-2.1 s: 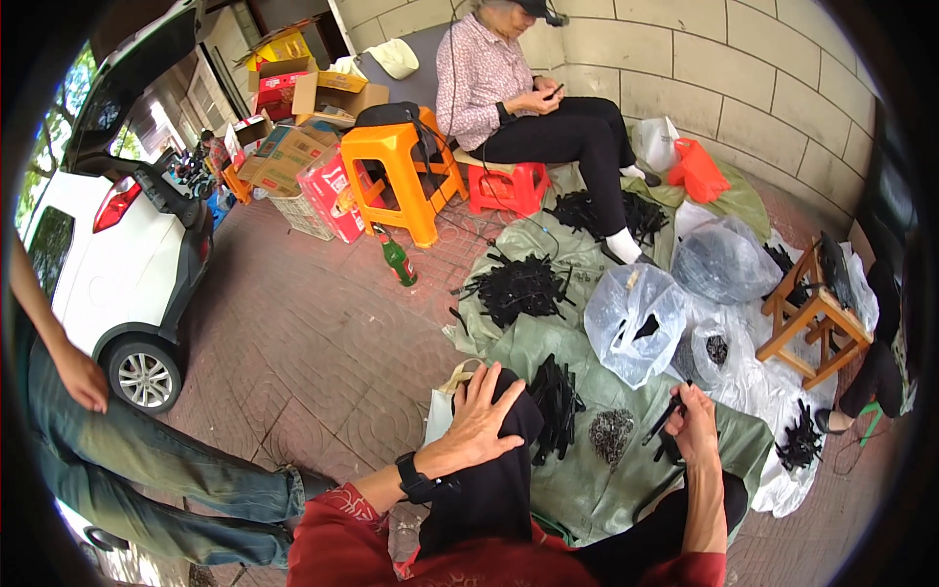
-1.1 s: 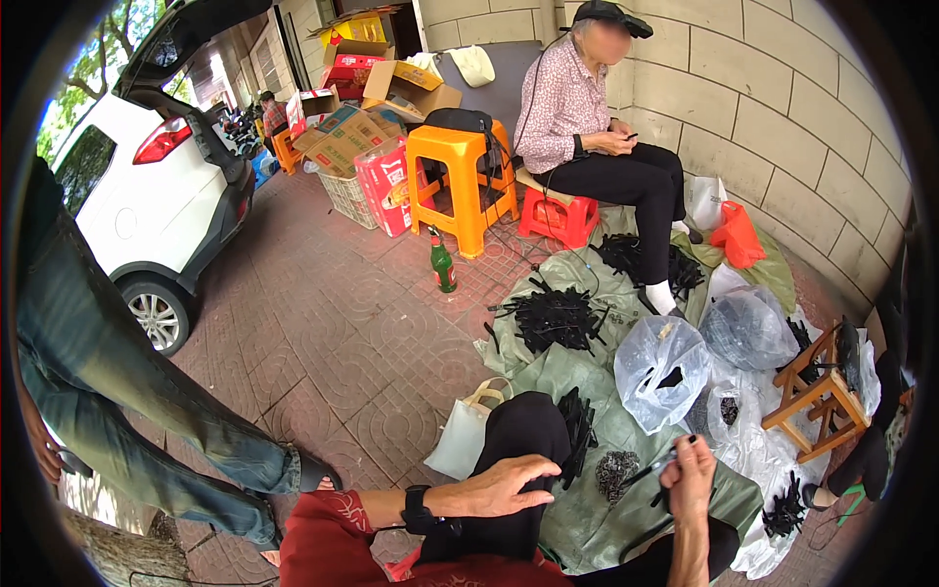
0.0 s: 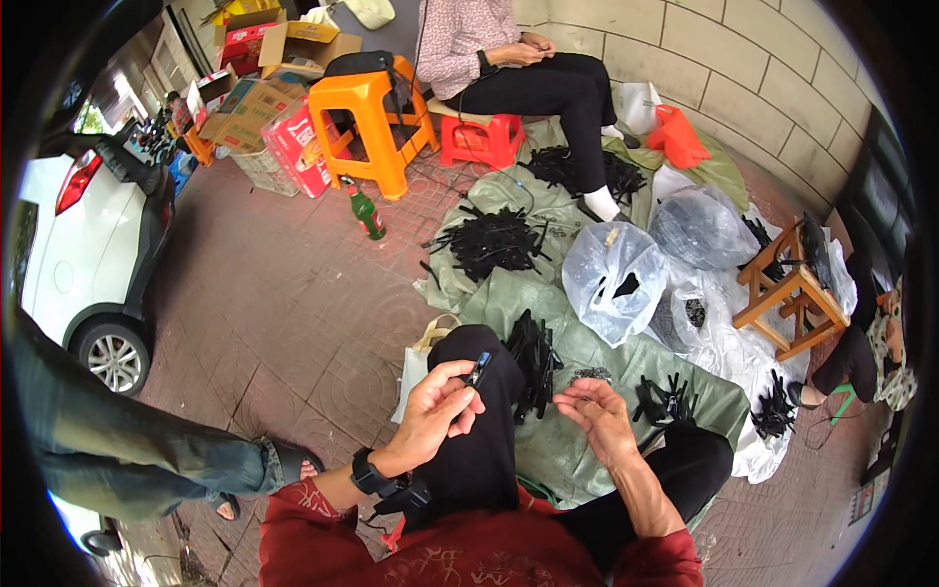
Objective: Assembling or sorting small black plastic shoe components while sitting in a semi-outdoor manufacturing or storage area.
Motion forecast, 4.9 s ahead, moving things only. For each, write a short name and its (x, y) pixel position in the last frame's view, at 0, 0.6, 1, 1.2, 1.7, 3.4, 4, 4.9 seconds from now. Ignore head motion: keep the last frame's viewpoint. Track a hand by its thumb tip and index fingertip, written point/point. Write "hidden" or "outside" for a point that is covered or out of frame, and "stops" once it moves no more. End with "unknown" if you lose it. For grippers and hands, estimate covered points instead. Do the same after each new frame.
short black strap: (477, 370) (465, 379) (489, 394) (498, 404) (515, 414) (519, 427) (520, 425) (520, 434)
small metal ring: hidden hidden hidden (558, 398) (549, 403) (536, 415) (530, 419) hidden
left hand: (467, 393)/(472, 367) (458, 401)/(464, 379) (479, 413)/(481, 400) (488, 422)/(494, 410) (500, 430)/(508, 420) (503, 443)/(513, 436) (505, 440)/(514, 432) (503, 445)/(511, 439)
right hand: (578, 402)/(575, 386) (582, 405)/(574, 395) (583, 399)/(576, 391) (570, 400)/(565, 385) (552, 411)/(553, 386) (552, 415)/(542, 401) (541, 422)/(533, 402) (525, 442)/(519, 427)

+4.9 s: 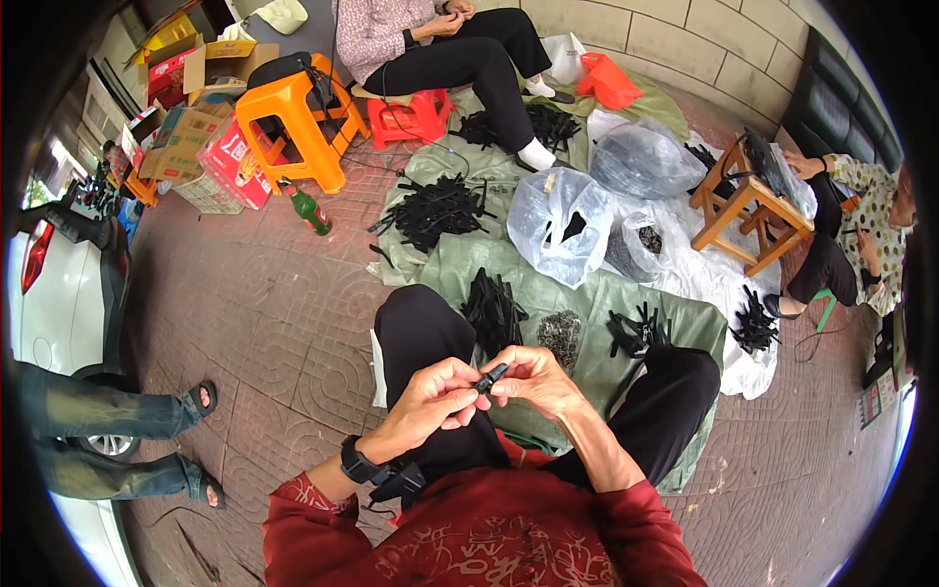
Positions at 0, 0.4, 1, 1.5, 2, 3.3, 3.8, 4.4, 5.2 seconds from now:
short black strap: (489, 379) (484, 370) (487, 377) (485, 374) (498, 362) (493, 386) (494, 380) (496, 380) (508, 386)
left hand: (474, 392)/(481, 385) (472, 384)/(479, 374) (472, 387)/(480, 378) (467, 385)/(471, 371) (478, 380)/(482, 363) (479, 391)/(489, 385) (482, 395)/(497, 387) (486, 391)/(493, 397) (497, 392)/(503, 398)
right hand: (495, 386)/(486, 371) (492, 383)/(485, 367) (497, 382)/(489, 371) (490, 385)/(485, 377) (495, 378)/(495, 363) (497, 396)/(500, 383) (503, 399)/(504, 380) (504, 391)/(497, 379) (511, 393)/(516, 389)

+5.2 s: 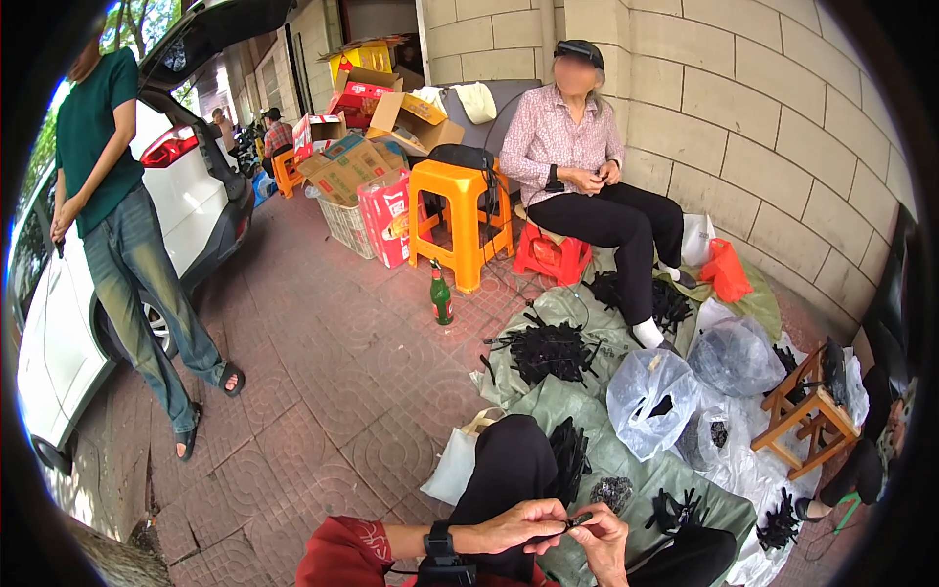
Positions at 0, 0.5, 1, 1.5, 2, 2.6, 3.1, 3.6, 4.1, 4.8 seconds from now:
short black strap: (574, 521) (557, 514) (553, 504) (545, 506) (536, 509) (568, 530) (542, 517) (553, 518) (548, 515) (540, 507)
left hand: (563, 523)/(564, 529) (554, 519)/(549, 524) (546, 513)/(549, 514) (539, 511)/(544, 514) (536, 511)/(538, 512) (555, 536)/(560, 535) (535, 527)/(538, 527) (542, 525)/(544, 525) (541, 521)/(544, 525) (535, 513)/(541, 515)
right hand: (573, 528)/(578, 525) (559, 523)/(562, 517) (554, 511)/(555, 510) (544, 512)/(545, 513) (538, 520)/(543, 509) (722, 553)/(703, 568) (545, 530)/(543, 516) (557, 527)/(551, 527) (550, 522)/(545, 523) (541, 512)/(540, 514)

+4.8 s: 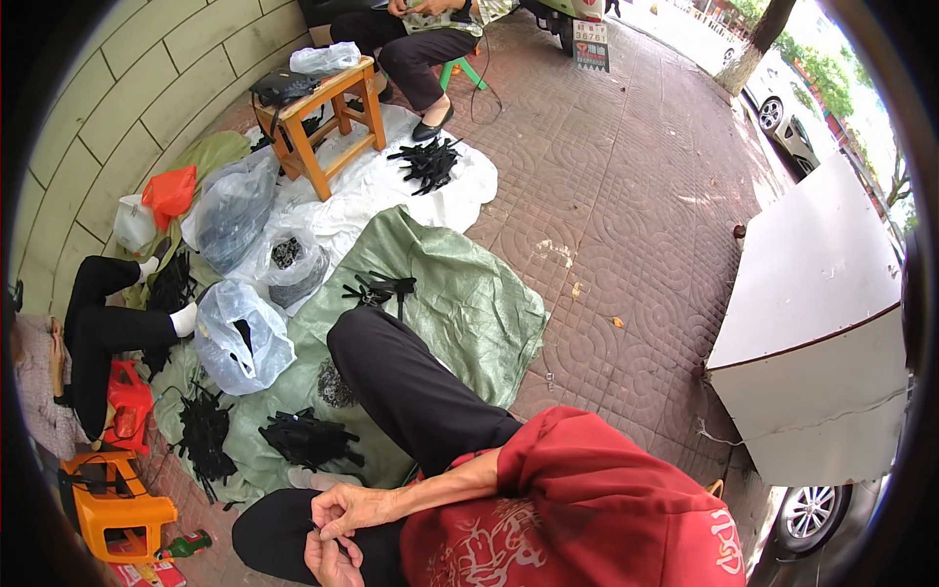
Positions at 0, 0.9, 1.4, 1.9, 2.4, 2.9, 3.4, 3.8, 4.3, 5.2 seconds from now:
short black strap: (320, 534) (340, 509) (341, 491) (346, 488) (341, 488) (330, 495) (334, 505) (337, 512) (342, 522) (342, 520)
left hand: (328, 538)/(331, 528) (342, 522)/(349, 520) (349, 513)/(353, 503) (352, 509)/(358, 501) (346, 510)/(351, 502) (335, 510)/(332, 508) (341, 523)/(330, 513) (340, 511)/(340, 511) (338, 528)/(341, 524) (336, 533)/(341, 532)
right hand: (323, 537)/(328, 531) (346, 512)/(349, 512) (348, 490)/(353, 486) (353, 485)/(358, 484) (348, 486)/(336, 481) (338, 495)/(327, 490) (344, 508)/(338, 503) (344, 508)/(338, 506) (340, 513)/(331, 514) (354, 525)/(330, 525)

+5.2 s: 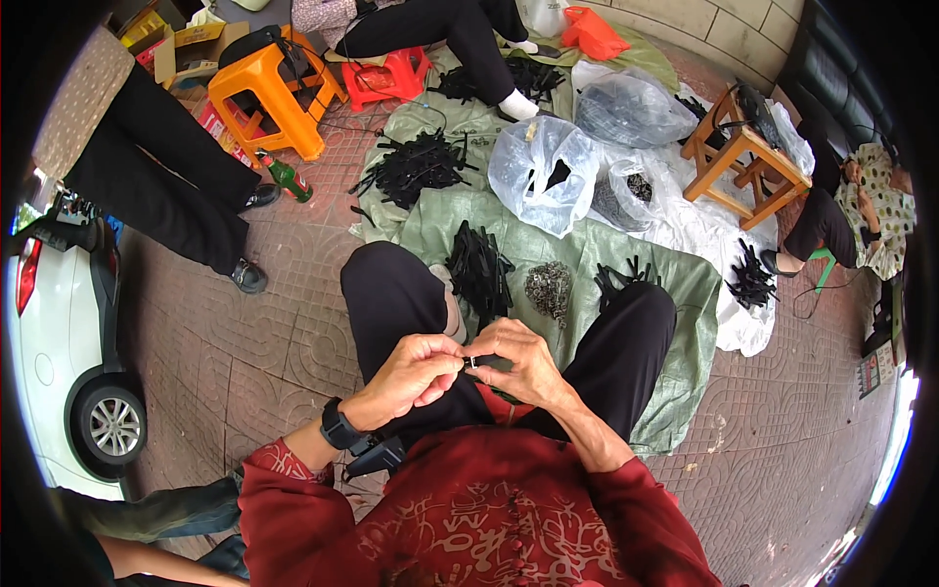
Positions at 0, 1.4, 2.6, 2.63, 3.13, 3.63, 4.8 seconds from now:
short black strap: (478, 362) (487, 370) (478, 372) (477, 372) (474, 364) (465, 364) (446, 363)
left hand: (460, 361)/(463, 366) (472, 368)/(474, 373) (449, 369)/(454, 375) (450, 370)/(454, 375) (444, 376)/(456, 371) (445, 374)/(456, 371) (443, 367)/(443, 366)

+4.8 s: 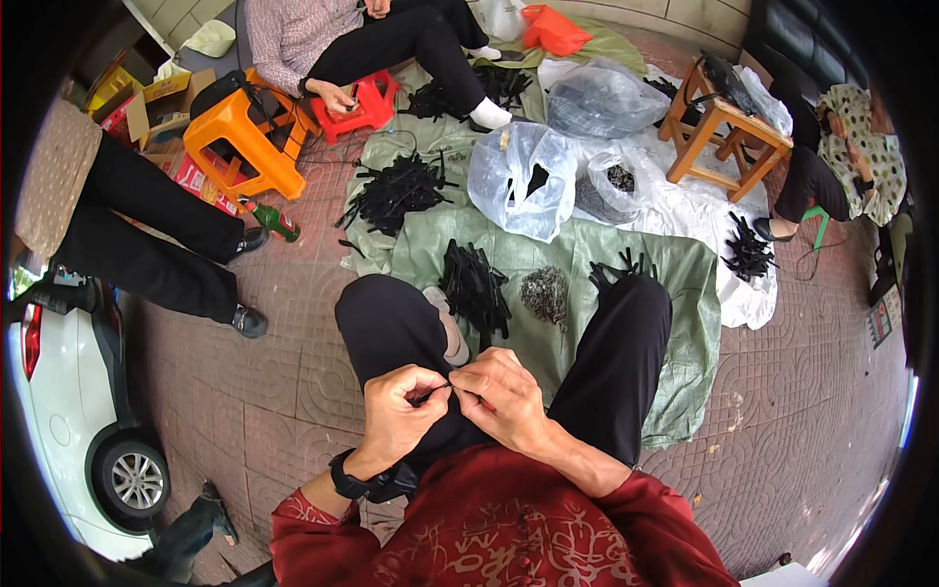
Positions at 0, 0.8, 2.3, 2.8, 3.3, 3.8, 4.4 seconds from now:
short black strap: (445, 387) (464, 402) hidden hidden (492, 360) (491, 370) (457, 399)
left hand: (443, 391)/(442, 390) (453, 403)/(451, 403) (490, 395)/(493, 386) (488, 374)/(492, 372) (477, 370)/(490, 365) (487, 383)/(493, 367) (440, 389)/(450, 394)
right hand: (464, 389)/(459, 379) (476, 410)/(462, 394) (500, 387)/(501, 381) (501, 376)/(505, 367) (504, 370)/(504, 359) (499, 381)/(499, 376) (497, 380)/(496, 370)

